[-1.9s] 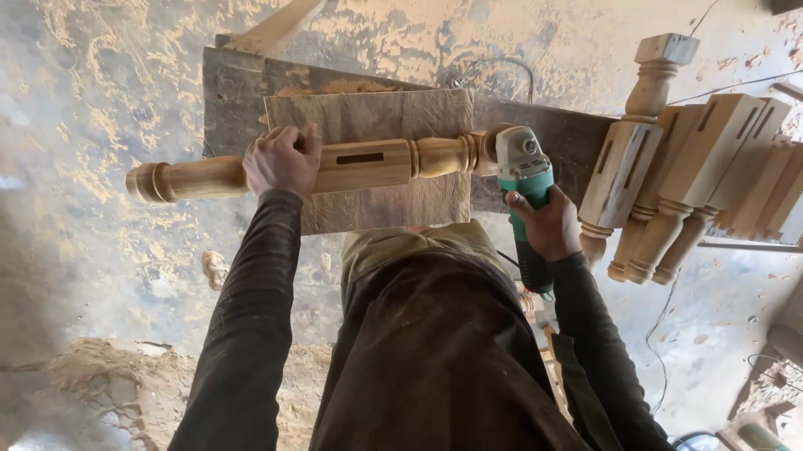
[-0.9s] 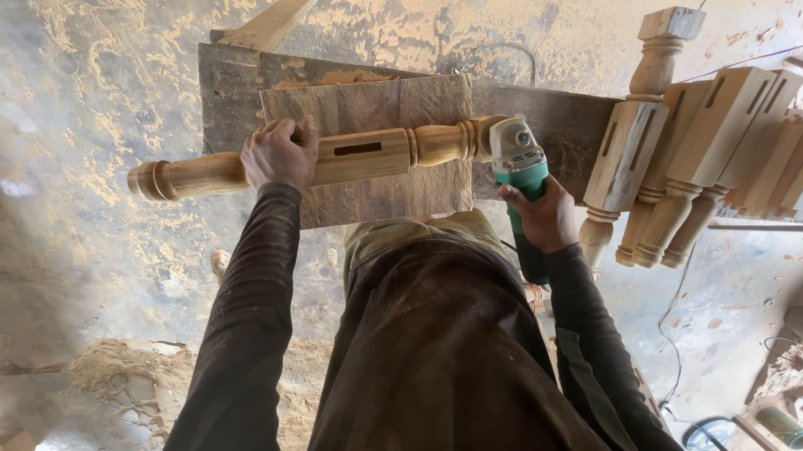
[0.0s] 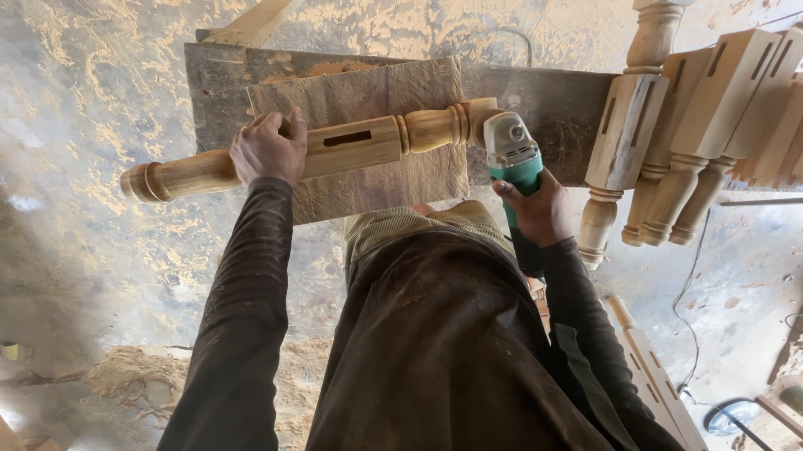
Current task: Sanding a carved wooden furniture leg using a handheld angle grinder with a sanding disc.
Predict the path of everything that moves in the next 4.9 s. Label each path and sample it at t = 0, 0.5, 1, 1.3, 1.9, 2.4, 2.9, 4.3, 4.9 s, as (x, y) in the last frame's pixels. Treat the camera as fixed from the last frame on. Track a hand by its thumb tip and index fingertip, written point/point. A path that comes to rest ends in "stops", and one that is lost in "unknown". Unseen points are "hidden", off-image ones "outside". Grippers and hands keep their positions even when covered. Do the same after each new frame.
carved wooden furniture leg: (319, 152) (318, 150) (318, 148) (318, 149) (321, 149) (322, 146) (328, 150) (335, 175) (333, 175)
green angle grinder: (519, 184) (527, 195) (533, 190) (516, 178) (521, 189) (532, 186) (551, 171) (523, 198) (522, 185)
left hand: (296, 110)/(287, 141) (295, 107)/(285, 139) (296, 108)/(288, 137) (295, 108)/(287, 138) (298, 109)/(289, 140) (347, 166)/(315, 126) (328, 174)/(329, 142) (352, 197)/(325, 155) (354, 201)/(325, 156)
right hand: (495, 184)/(514, 172) (503, 194)/(523, 187) (508, 187)/(528, 184) (493, 176)/(511, 169) (500, 189)/(516, 183) (516, 179)/(522, 180) (533, 159)/(546, 166) (501, 199)/(517, 192) (502, 183)/(517, 180)

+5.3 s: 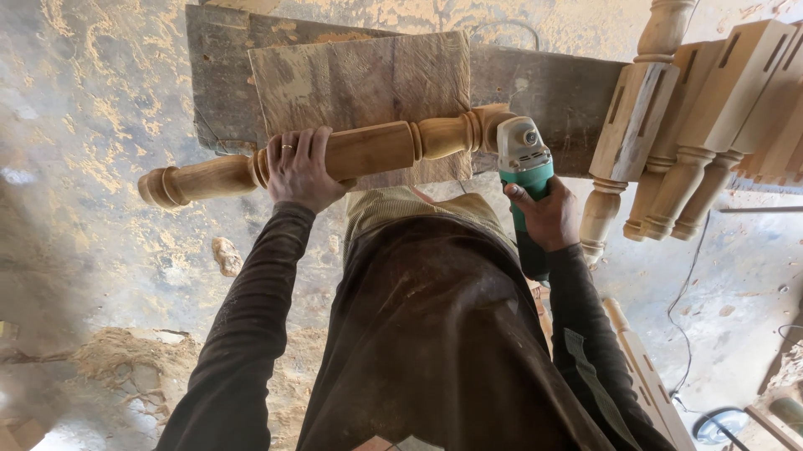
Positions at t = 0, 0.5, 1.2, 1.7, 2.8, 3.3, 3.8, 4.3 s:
green angle grinder: (527, 188) (529, 203) (534, 179) (526, 171) (535, 192) (539, 203) (540, 169) (549, 171)
right hand: (505, 188)/(522, 183) (507, 205)/(527, 195) (513, 176)/(530, 175) (504, 169)/(520, 166) (512, 190)/(532, 186) (517, 201)/(531, 198) (522, 163)/(533, 165) (531, 161)/(539, 169)

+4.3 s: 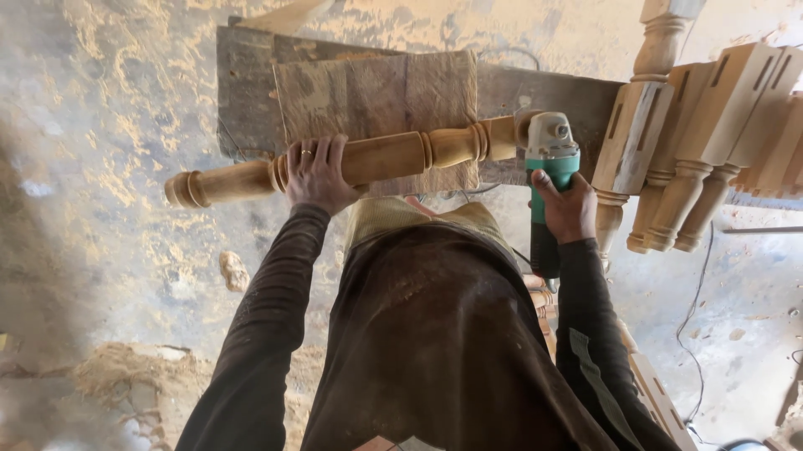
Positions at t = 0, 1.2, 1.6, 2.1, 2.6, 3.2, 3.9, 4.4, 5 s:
carved wooden furniture leg: (350, 162) (317, 163) stops
green angle grinder: (552, 183) (363, 231) (341, 241) (403, 234) (442, 227) (383, 223) (334, 204) (351, 199) (416, 202)
left hand: (365, 187)/(342, 140) (361, 237)/(372, 224) (346, 244)/(356, 228) (413, 238)/(418, 224) (453, 233)/(455, 224) (389, 229)/(398, 217) (336, 206)/(349, 192) (359, 200)/(368, 186) (422, 204)/(420, 195)
right hand: (535, 173)/(542, 181) (350, 237)/(364, 226) (321, 246)/(341, 229) (386, 234)/(405, 225) (429, 225)/(440, 220) (368, 226)/(387, 217) (318, 213)/(331, 197) (333, 208)/(341, 193) (402, 208)/(417, 196)

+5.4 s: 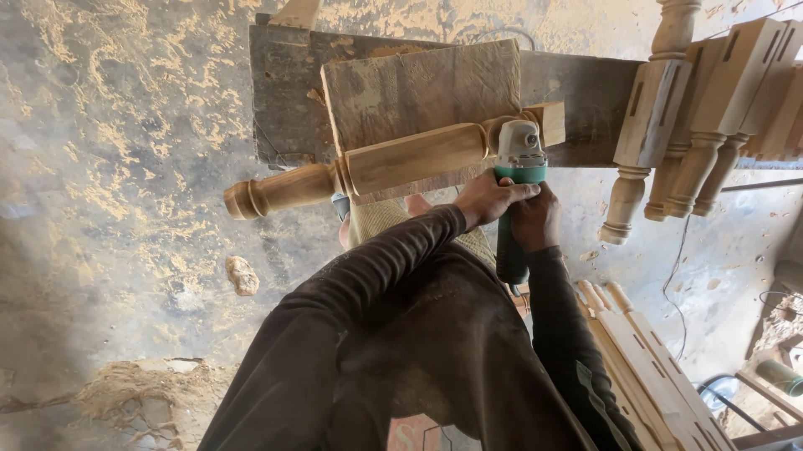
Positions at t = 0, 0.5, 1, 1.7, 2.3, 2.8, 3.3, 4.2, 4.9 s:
green angle grinder: (519, 187) (488, 188) (440, 195) (427, 205) (487, 203) (509, 206) (464, 220) (463, 228) (498, 225)
left hand: (535, 190)/(519, 185) (503, 188)/(477, 176) (450, 198)/(428, 188) (441, 207)/(433, 196) (501, 205)/(487, 195) (526, 209)/(501, 200) (478, 223)/(454, 213) (477, 234)/(462, 223) (515, 230)/(485, 221)
right hand: (509, 186)/(516, 185) (480, 193)/(484, 180) (429, 203)/(435, 188) (418, 213)/(419, 200) (476, 209)/(485, 196) (500, 209)/(508, 203) (448, 223)/(463, 212) (447, 233)/(461, 217) (485, 228)/(498, 219)

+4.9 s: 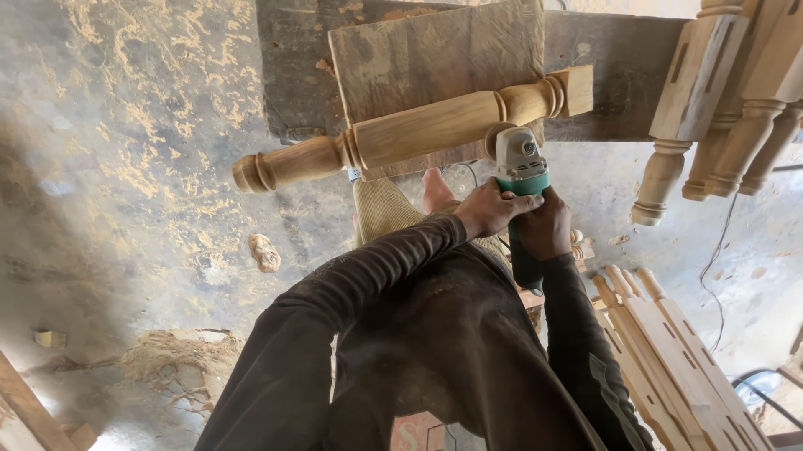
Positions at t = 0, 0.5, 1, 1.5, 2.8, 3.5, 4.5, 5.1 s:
carved wooden furniture leg: (413, 132) (413, 132) (413, 132) (413, 132) (413, 132) (413, 132) (441, 107) (454, 112)
green angle grinder: (523, 195) (440, 201) (483, 193) (497, 187) (514, 169) (428, 173) (662, 147) (669, 149)
left hand: (541, 200)/(509, 192) (452, 204)/(441, 183) (498, 198)/(474, 183) (510, 190)/(485, 174) (530, 174)/(506, 163) (439, 176)/(427, 163) (468, 131)/(455, 87) (468, 131)/(462, 79)
right hand: (509, 198)/(523, 190) (429, 210)/(442, 188) (467, 200)/(481, 183) (480, 193)/(494, 179) (503, 174)/(514, 165) (416, 182)/(421, 166) (663, 136)/(644, 141) (657, 147)/(649, 144)

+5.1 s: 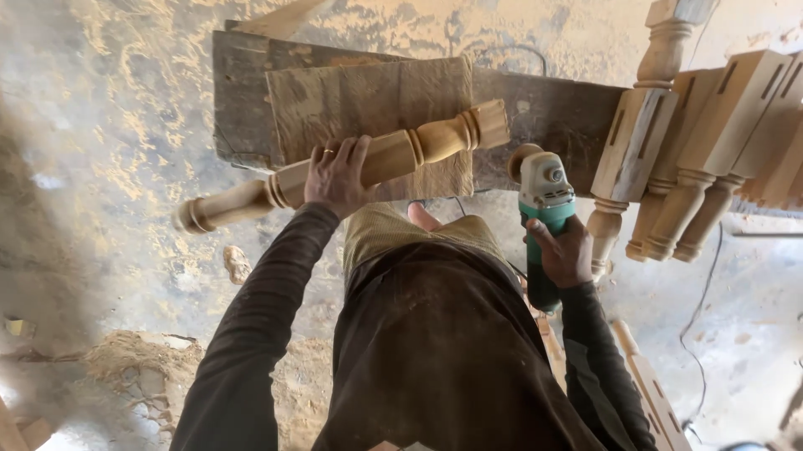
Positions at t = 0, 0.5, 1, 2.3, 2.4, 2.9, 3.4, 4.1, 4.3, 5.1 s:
carved wooden furniture leg: (351, 165) (341, 172) (340, 174) (339, 172) (338, 173) (335, 173) (337, 172) stops
green angle grinder: (547, 223) (529, 222) (531, 199) (530, 219) (525, 218) (525, 192) (528, 197) (525, 219) (532, 210) (536, 214)
right hand: (530, 220)/(536, 215) (508, 222)/(523, 214) (509, 199)/(523, 195) (508, 220)/(520, 213) (502, 218)/(520, 209) (503, 190)/(520, 190) (507, 196)/(520, 194) (503, 219)/(523, 210) (512, 206)/(524, 206) (517, 211)/(526, 209)

